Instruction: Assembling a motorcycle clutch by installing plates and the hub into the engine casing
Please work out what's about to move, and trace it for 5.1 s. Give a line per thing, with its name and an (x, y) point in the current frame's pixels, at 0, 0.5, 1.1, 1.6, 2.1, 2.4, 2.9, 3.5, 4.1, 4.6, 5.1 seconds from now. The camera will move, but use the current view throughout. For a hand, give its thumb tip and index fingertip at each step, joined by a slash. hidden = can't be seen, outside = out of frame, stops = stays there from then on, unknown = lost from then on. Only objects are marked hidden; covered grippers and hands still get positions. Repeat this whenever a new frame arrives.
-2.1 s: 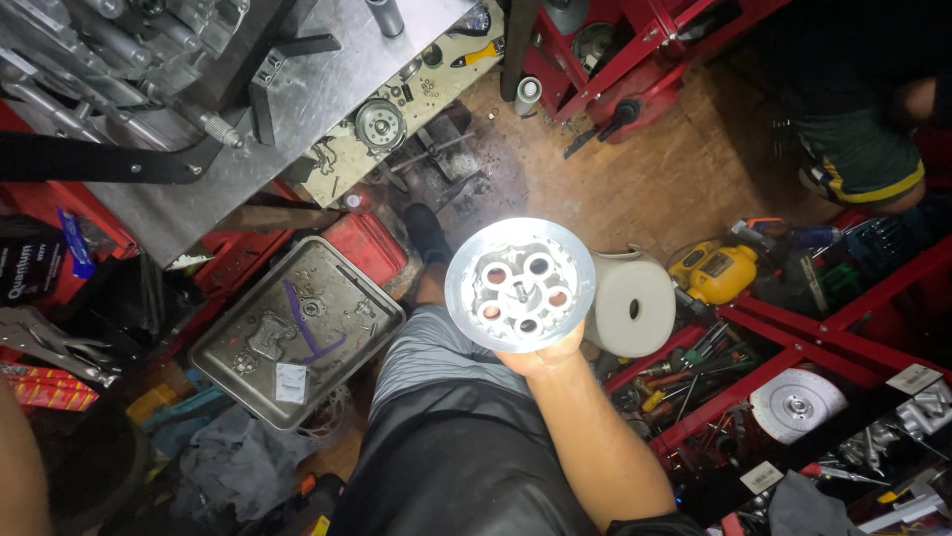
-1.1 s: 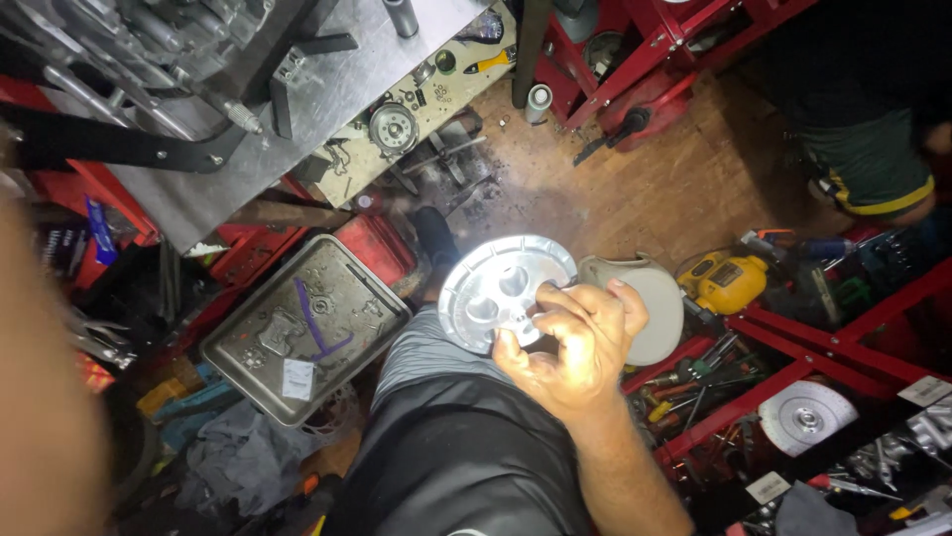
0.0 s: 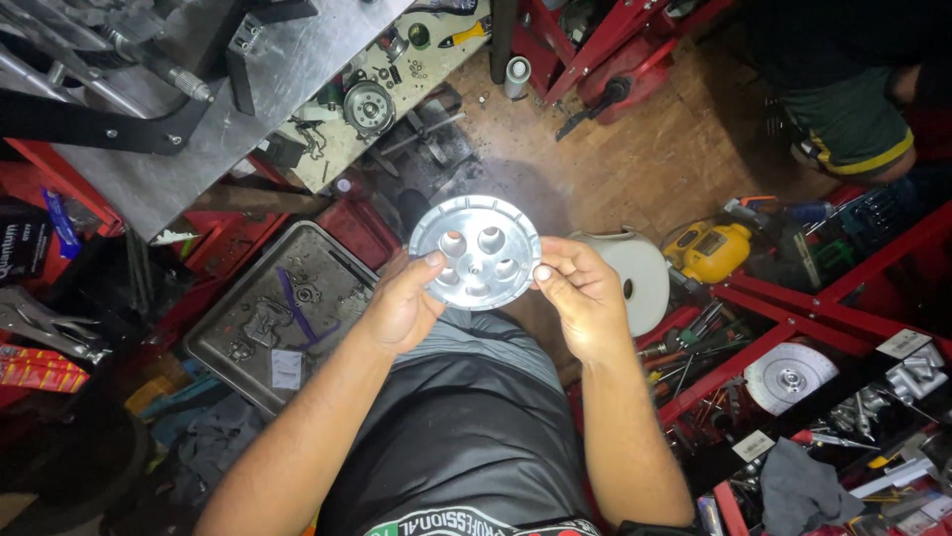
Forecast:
round silver clutch pressure plate: (474, 253) (477, 252) (479, 253) (482, 255) (488, 250) (489, 245) (495, 264) (442, 260) (415, 227) (374, 190) (346, 222)
left hand: (443, 250)/(457, 235) (438, 244)/(463, 226) (414, 235)/(461, 227) (412, 240)/(460, 231) (422, 238)/(475, 231) (422, 229)/(477, 234) (431, 237)/(475, 241) (414, 255)/(413, 239) (399, 216)/(402, 206) (360, 199)/(349, 187) (331, 231)/(329, 211)
right hand: (532, 270)/(534, 239) (539, 273)/(541, 239) (540, 273)/(544, 239) (543, 271)/(546, 240) (547, 266)/(550, 235) (550, 264)/(551, 232) (553, 251)/(551, 226) (490, 237)/(484, 234) (437, 191)/(436, 197) (380, 162)/(381, 167) (342, 195)/(339, 197)

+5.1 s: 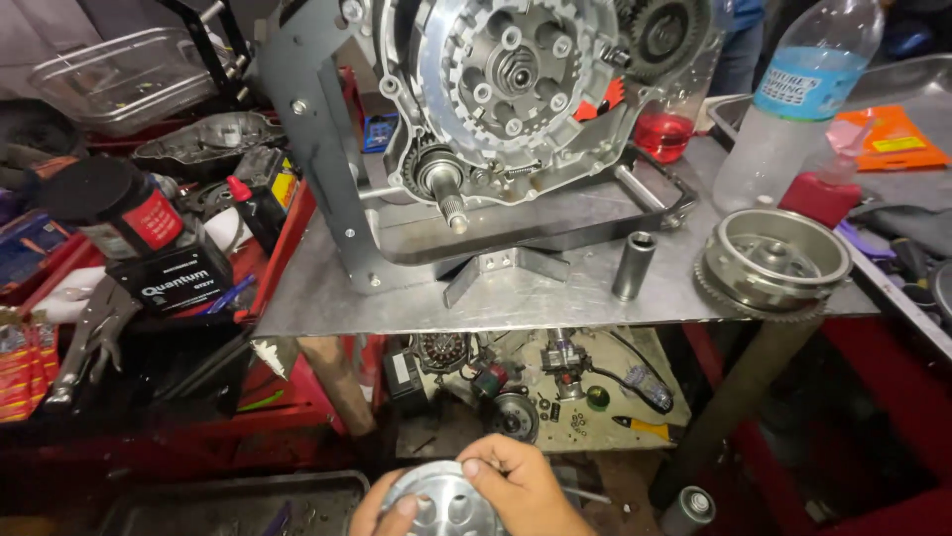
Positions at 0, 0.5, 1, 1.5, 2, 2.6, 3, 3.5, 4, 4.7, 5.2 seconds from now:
round silver clutch pressure plate: (440, 505) (439, 519) (472, 373) (516, 305) (519, 298) (529, 122) (520, 69) (520, 66) (519, 67) (528, 74) (517, 69)
left hand: (415, 501)/(431, 477) (403, 500)/(418, 466) (430, 400)/(423, 359) (481, 363)/(464, 313) (495, 359)/(472, 311) (481, 202)/(472, 172) (467, 151)/(454, 127) (464, 141)/(451, 129) (473, 139)/(465, 161) (469, 132)/(460, 148) (462, 130)/(418, 128)
right hand: (466, 468)/(460, 467) (479, 500)/(467, 455) (481, 465)/(524, 363) (542, 336)/(547, 296) (555, 319)/(536, 284) (544, 165)/(549, 104) (577, 70)/(512, 44) (580, 66)/(512, 33) (589, 61)/outside (581, 92)/(583, 59) (563, 81)/(568, 56)

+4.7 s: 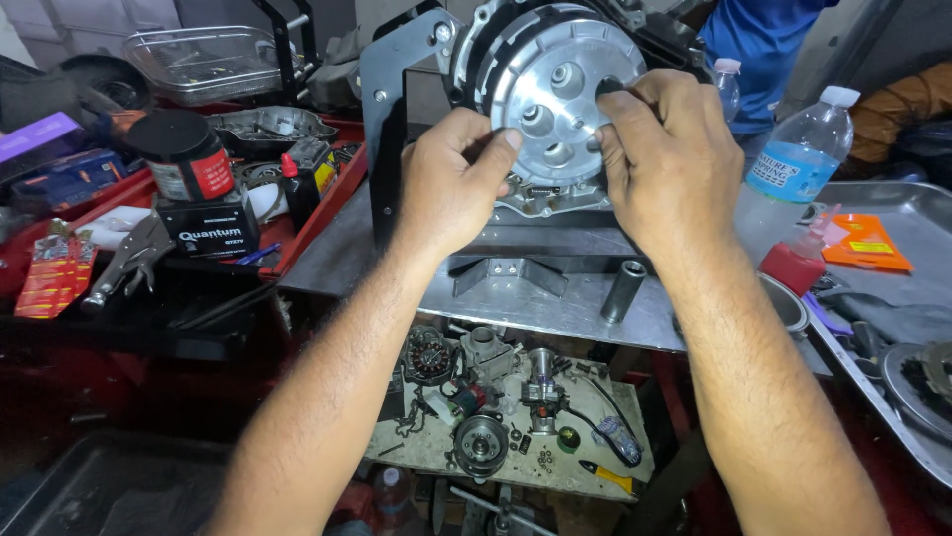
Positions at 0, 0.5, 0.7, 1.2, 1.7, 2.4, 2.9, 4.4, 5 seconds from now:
round silver clutch pressure plate: (568, 101) (560, 98) (559, 98) (563, 101) (557, 79) (542, 59) (536, 61) (594, 89) (601, 87)
left hand: (514, 137)/(503, 149) (507, 136)/(473, 127) (508, 138)/(486, 84) (511, 141)/(508, 72) (513, 125)/(495, 38) (482, 57)/(484, 54) (464, 49)/(474, 48) (527, 71)/(507, 48) (543, 72)/(543, 42)
right hand: (606, 123)/(611, 98) (593, 114)/(600, 96) (595, 109)/(599, 94) (598, 117)/(601, 96) (515, 137)/(594, 35) (509, 140)/(581, 67) (546, 152)/(617, 63) (537, 157)/(652, 80) (598, 132)/(635, 108)

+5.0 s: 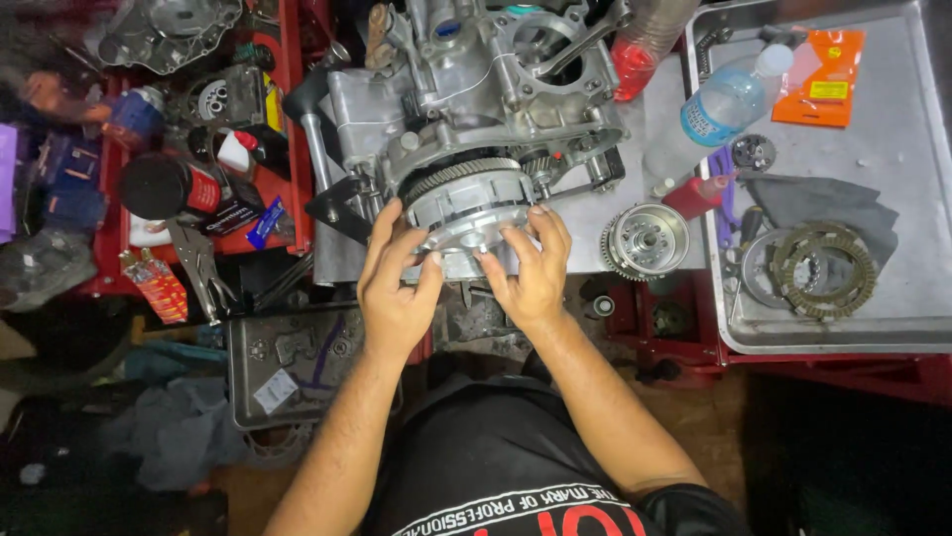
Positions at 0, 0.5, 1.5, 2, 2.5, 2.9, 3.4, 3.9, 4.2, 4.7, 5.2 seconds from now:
round silver clutch pressure plate: (476, 231) (472, 229) (499, 269) (548, 310) (551, 301) (522, 266) (498, 259) (501, 259) (513, 259) (492, 243) (483, 241)
left hand: (430, 251)/(424, 235) (435, 250)/(423, 234) (439, 265)/(423, 231) (453, 243)/(437, 227) (443, 222)/(437, 225) (446, 226)/(437, 225) (433, 236)/(439, 222) (412, 238)/(418, 217) (416, 238)/(410, 207) (409, 235)/(409, 207) (408, 239)/(411, 209)
right hand: (481, 252)/(505, 228) (485, 254)/(508, 230) (501, 284)/(519, 268) (546, 328)/(575, 311) (551, 320)/(575, 300) (524, 286)/(549, 269) (498, 279)/(523, 260) (500, 278)/(525, 262) (513, 275)/(539, 258) (493, 265)/(515, 245) (489, 263)/(506, 240)

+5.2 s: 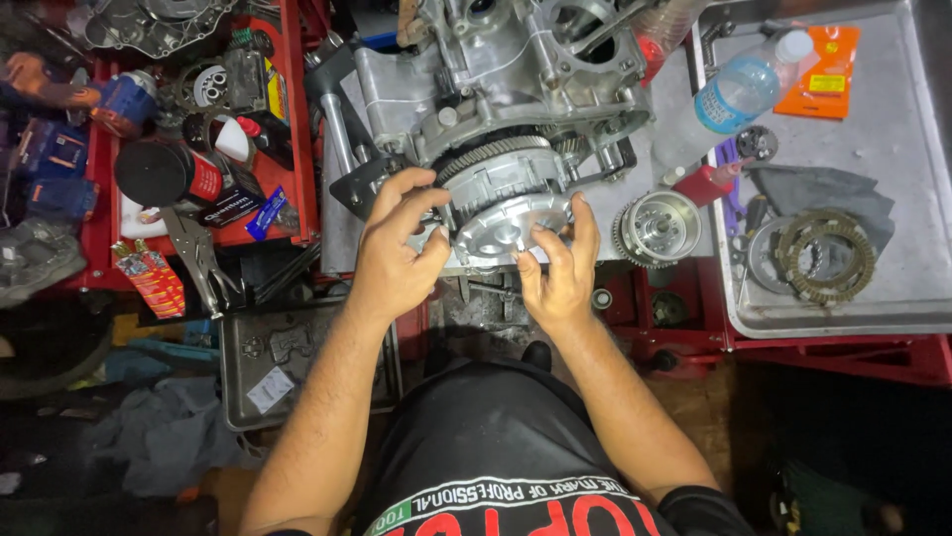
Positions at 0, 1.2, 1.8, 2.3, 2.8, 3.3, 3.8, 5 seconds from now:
round silver clutch pressure plate: (513, 231) (507, 211) (507, 206) (507, 207) (508, 208) (506, 209) (503, 208) (469, 183)
left hand: (439, 229)/(445, 197) (454, 230)/(450, 199) (453, 222)/(446, 197) (453, 219)/(446, 194) (452, 219)/(444, 195) (452, 219)/(446, 195) (446, 215)/(439, 190) (409, 165)/(422, 163)
right hand: (520, 253)/(537, 229) (514, 240)/(529, 217) (531, 227)/(559, 207) (542, 209)/(570, 170) (543, 209)/(563, 169) (539, 208)/(561, 175) (492, 244)/(547, 213) (470, 211)/(518, 177)

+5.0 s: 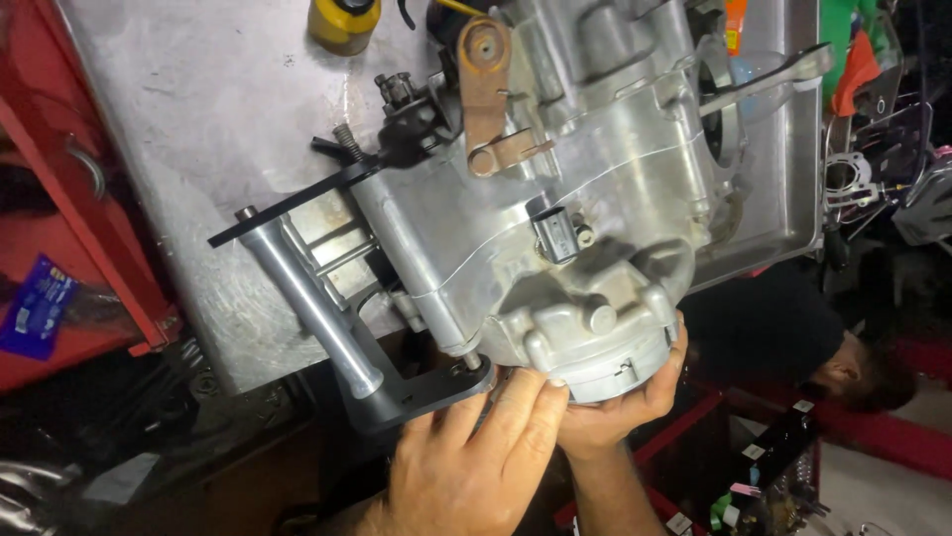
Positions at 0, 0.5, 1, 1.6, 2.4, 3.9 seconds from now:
round silver clutch pressure plate: (628, 392) (617, 394) (621, 390) (621, 389) (621, 387) (633, 373)
left hand: (551, 398)/(557, 380) (543, 400)/(553, 381) (541, 397)/(553, 377) (537, 393)/(553, 377) (540, 399)/(557, 378) (565, 440)/(586, 407)
right hand: (559, 363)/(670, 356) (529, 369)/(672, 360) (527, 359)/(679, 358) (535, 356)/(675, 355) (534, 352)/(671, 359) (529, 383)/(676, 357)

